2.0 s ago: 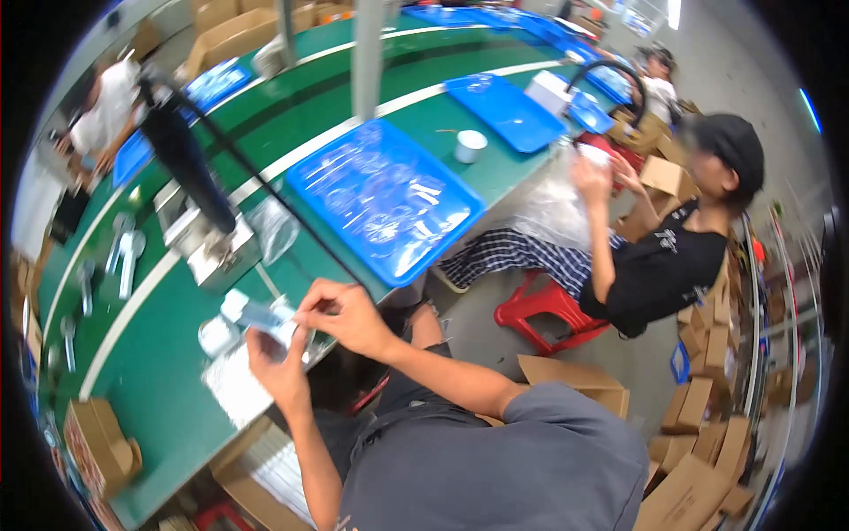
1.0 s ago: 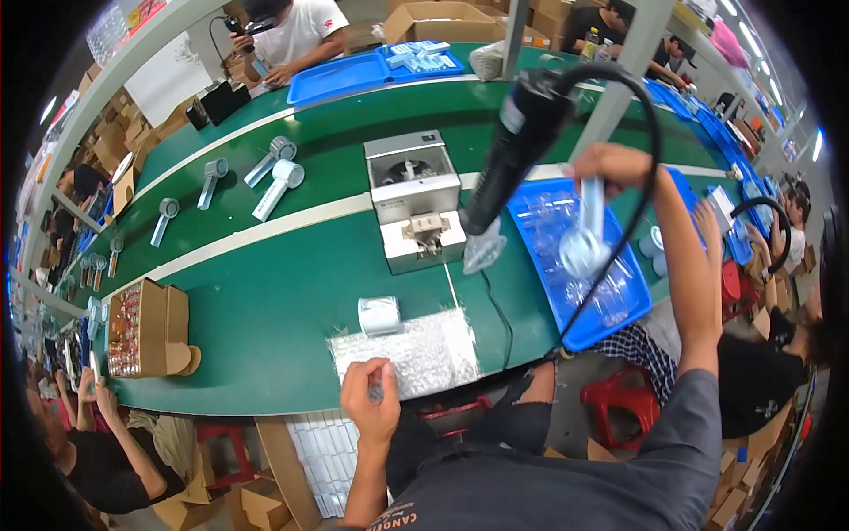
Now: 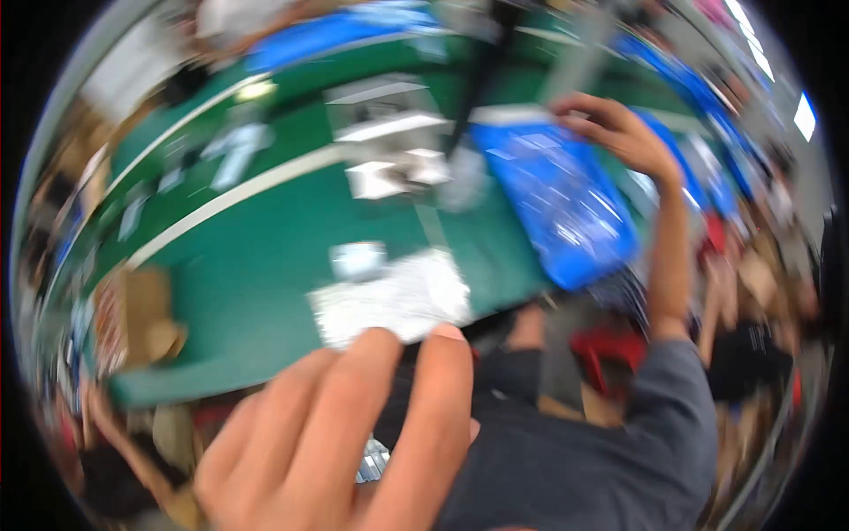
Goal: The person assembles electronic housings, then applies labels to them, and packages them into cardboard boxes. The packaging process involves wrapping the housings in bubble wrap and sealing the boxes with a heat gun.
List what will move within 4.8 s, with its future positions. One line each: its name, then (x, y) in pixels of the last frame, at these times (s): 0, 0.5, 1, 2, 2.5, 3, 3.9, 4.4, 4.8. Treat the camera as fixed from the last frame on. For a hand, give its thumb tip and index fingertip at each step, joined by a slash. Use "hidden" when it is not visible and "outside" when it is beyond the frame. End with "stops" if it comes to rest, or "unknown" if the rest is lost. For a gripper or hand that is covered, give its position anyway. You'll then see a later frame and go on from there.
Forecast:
cylindrical fan motor housing: (358, 260) (358, 260) (358, 260) (437, 233) (431, 241) stops
cylindrical fan motor housing: hidden hidden (595, 198) (564, 294) (444, 285) (443, 291) (435, 304) (403, 292) (395, 296)
cylindrical fan motor housing: (646, 193) (646, 191) (568, 201) (509, 251) stops
light blue fan handle shell: hidden hidden hidden hidden hidden hidden (327, 462) (321, 300) (336, 268)
light blue fan handle shell: hidden hidden hidden hidden hidden hidden hidden (312, 324) (323, 277)
light blue fan handle shell: hidden hidden hidden hidden hidden hidden hidden (298, 322) (301, 266)
left hand: (466, 429)/(463, 367) (626, 468)/(653, 442) (375, 270)/(330, 251) (459, 251)/(431, 205) (350, 449)/(333, 451) (375, 465)/(342, 467) (324, 462)/(317, 451) (322, 300)/(328, 255) (328, 279)/(312, 239)
right hand: (574, 129)/(559, 117) (640, 199)/(661, 180) (568, 217)/(588, 174) (555, 341)/(588, 254) (436, 307)/(423, 262) (431, 318)/(419, 271) (424, 331)/(419, 283) (398, 322)/(395, 275) (378, 316)/(395, 267)

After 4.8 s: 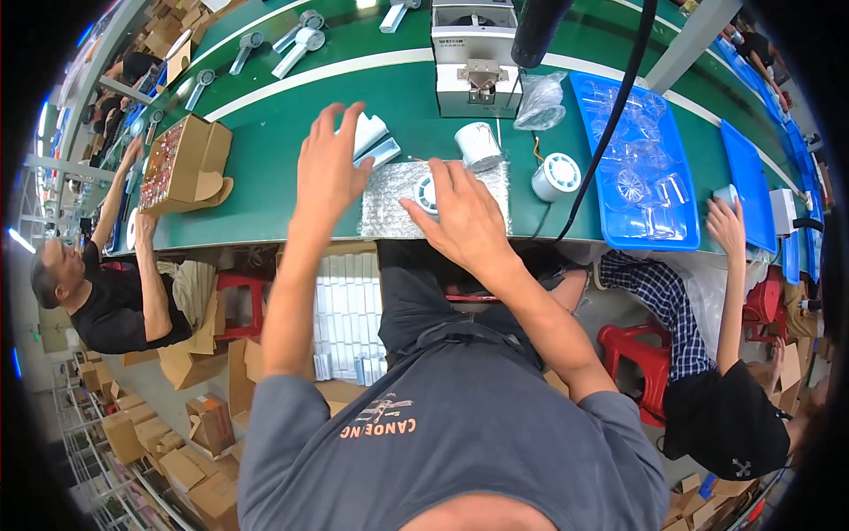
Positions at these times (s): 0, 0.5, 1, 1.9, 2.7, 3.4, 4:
cylindrical fan motor housing: (431, 194) (450, 206) (445, 207) (431, 190) (452, 227) (446, 201) (447, 201)
light blue fan handle shell: (379, 154) (385, 167) (381, 161) (381, 143) (459, 174) (464, 179) (456, 179)
left hand: (370, 163)/(362, 121) (380, 182)/(366, 159) (396, 180)/(375, 150) (382, 142)/(384, 130) (475, 247)/(442, 178) (472, 218)/(442, 171) (472, 220)/(449, 176)
right hand: (407, 205)/(437, 161) (428, 193)/(426, 181) (433, 174)/(432, 165) (409, 176)/(410, 169) (445, 190)/(457, 162) (457, 199)/(459, 162) (457, 199)/(451, 163)

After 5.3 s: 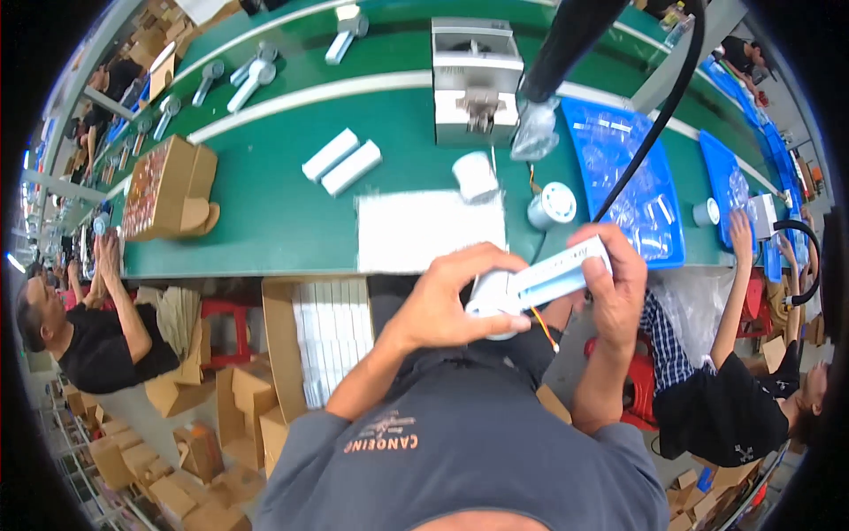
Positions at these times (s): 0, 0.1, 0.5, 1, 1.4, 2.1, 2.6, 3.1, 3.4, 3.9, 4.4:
cylindrical fan motor housing: (475, 177) (475, 177) (475, 177) (475, 177) (475, 177) (475, 177) (477, 178) (479, 180) (465, 178) (448, 221) (468, 214)
cylindrical fan motor housing: (492, 304) (517, 294) (565, 50) (415, 24) stops
light blue fan handle shell: (560, 273) (588, 261) (604, 54) (487, 32) stops
light blue fan handle shell: (352, 169) (352, 169) (344, 175) (315, 226) (407, 198) (389, 143) (425, 143) (462, 150) (495, 149) (474, 184) (507, 200)
left hand: (515, 329)/(520, 274) (485, 287)/(481, 238) (337, 201)/(321, 187) (281, 230)/(291, 202) (417, 187)/(410, 164) (400, 143)/(398, 131) (447, 155)/(426, 130) (475, 177)/(465, 144) (482, 198)/(461, 145) (463, 238)/(455, 179) (481, 242)/(476, 185)
right hand: (581, 255)/(576, 236) (608, 251)/(601, 223) (612, 34)/(609, 40) (497, 45)/(502, 54) (633, 228)/(626, 221) (456, 173)/(458, 150) (448, 179)/(464, 157) (470, 165)/(472, 138) (490, 155)/(500, 135) (481, 181)/(487, 157) (503, 206)/(520, 184)

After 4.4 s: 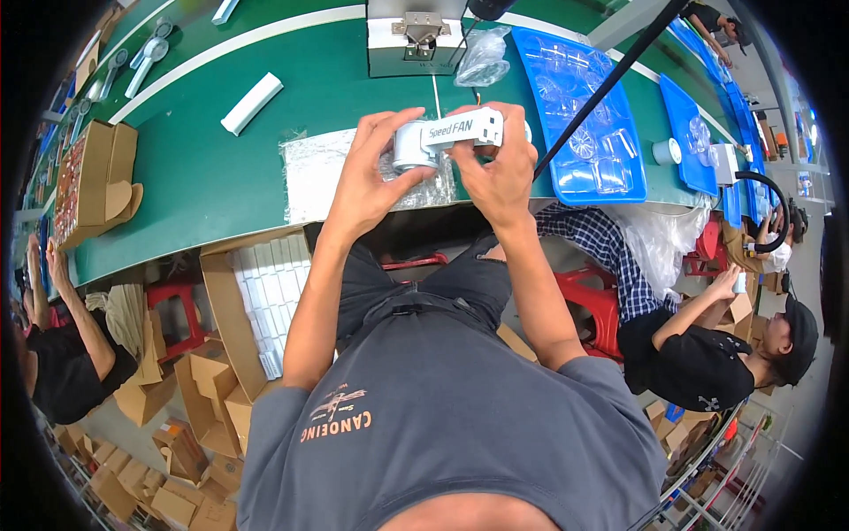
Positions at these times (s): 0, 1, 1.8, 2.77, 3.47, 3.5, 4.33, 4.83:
cylindrical fan motor housing: (414, 146) (414, 152) (424, 158) (397, 157) (372, 183) (373, 185) (670, 171) outside
light blue fan handle shell: (460, 129) (445, 124) (460, 129) (364, 93) (430, 114) (437, 116) (686, 134) outside
left hand: (430, 177)/(422, 115) (419, 173)/(417, 121) (440, 179)/(430, 128) (406, 159)/(377, 123) (395, 184)/(388, 133) (398, 185)/(392, 134) (298, 358)/(282, 360) (307, 308)/(295, 310)
right hand: (454, 136)/(474, 112) (446, 135)/(458, 104) (491, 161)/(504, 134) (450, 170)/(456, 162) (374, 185)/(379, 167) (372, 185)/(377, 164) (666, 110)/(655, 98) outside

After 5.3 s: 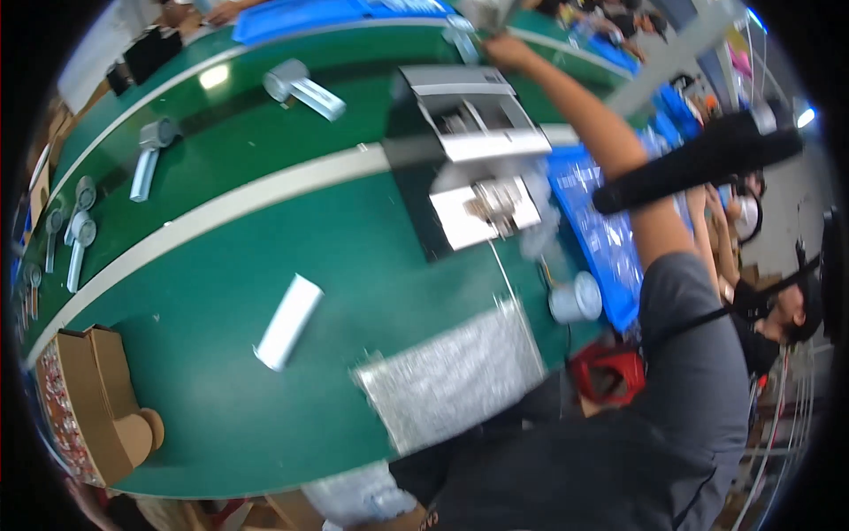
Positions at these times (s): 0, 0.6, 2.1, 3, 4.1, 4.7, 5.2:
cylindrical fan motor housing: (574, 299) (556, 296) (502, 335) (512, 325) (510, 333) stops
light blue fan handle shell: hidden (410, 373) (432, 313) (504, 261) (520, 294) (518, 304) (513, 295)
light blue fan handle shell: hidden (396, 359) hidden (400, 311) stops
left hand: (349, 505)/(341, 503) (405, 410)/(375, 360) (440, 312)/(422, 292) (512, 337)/(480, 295) (506, 342)/(491, 292) stops
right hand: (459, 59)/(464, 57) (533, 278)/(534, 252) (474, 305)/(469, 290) (507, 293)/(510, 252) (520, 312)/(523, 272) (519, 316)/(528, 280) (517, 312)/(520, 274)

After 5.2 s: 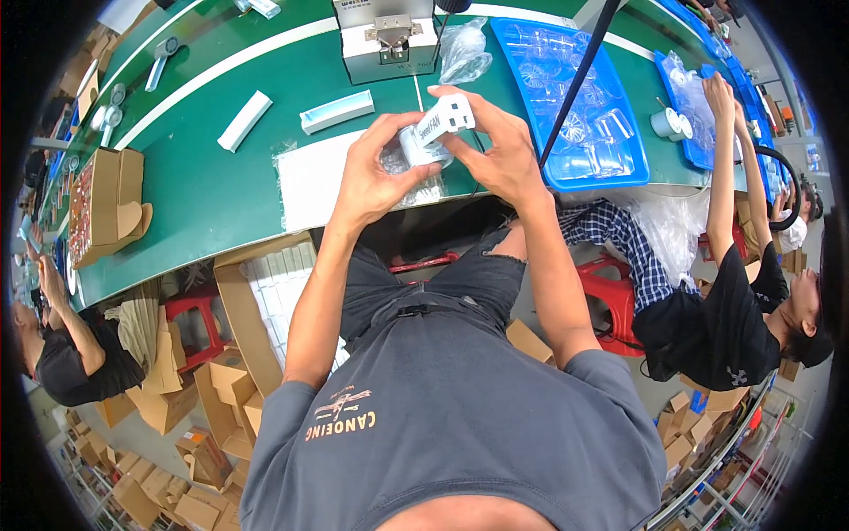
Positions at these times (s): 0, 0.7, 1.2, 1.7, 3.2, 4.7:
cylindrical fan motor housing: (421, 146) (403, 150) (404, 153) (411, 189) outside hidden
light blue fan handle shell: (444, 118) (422, 109) (390, 105) (423, 127) hidden hidden
left hand: (437, 171)/(427, 119) (420, 154)/(407, 123) (408, 156)/(384, 124) (425, 188)/(408, 142) outside unknown
right hand: (445, 135)/(437, 88) (418, 157)/(426, 139) (424, 165)/(435, 160) (451, 177)/(449, 177) outside (650, 123)/(671, 116)

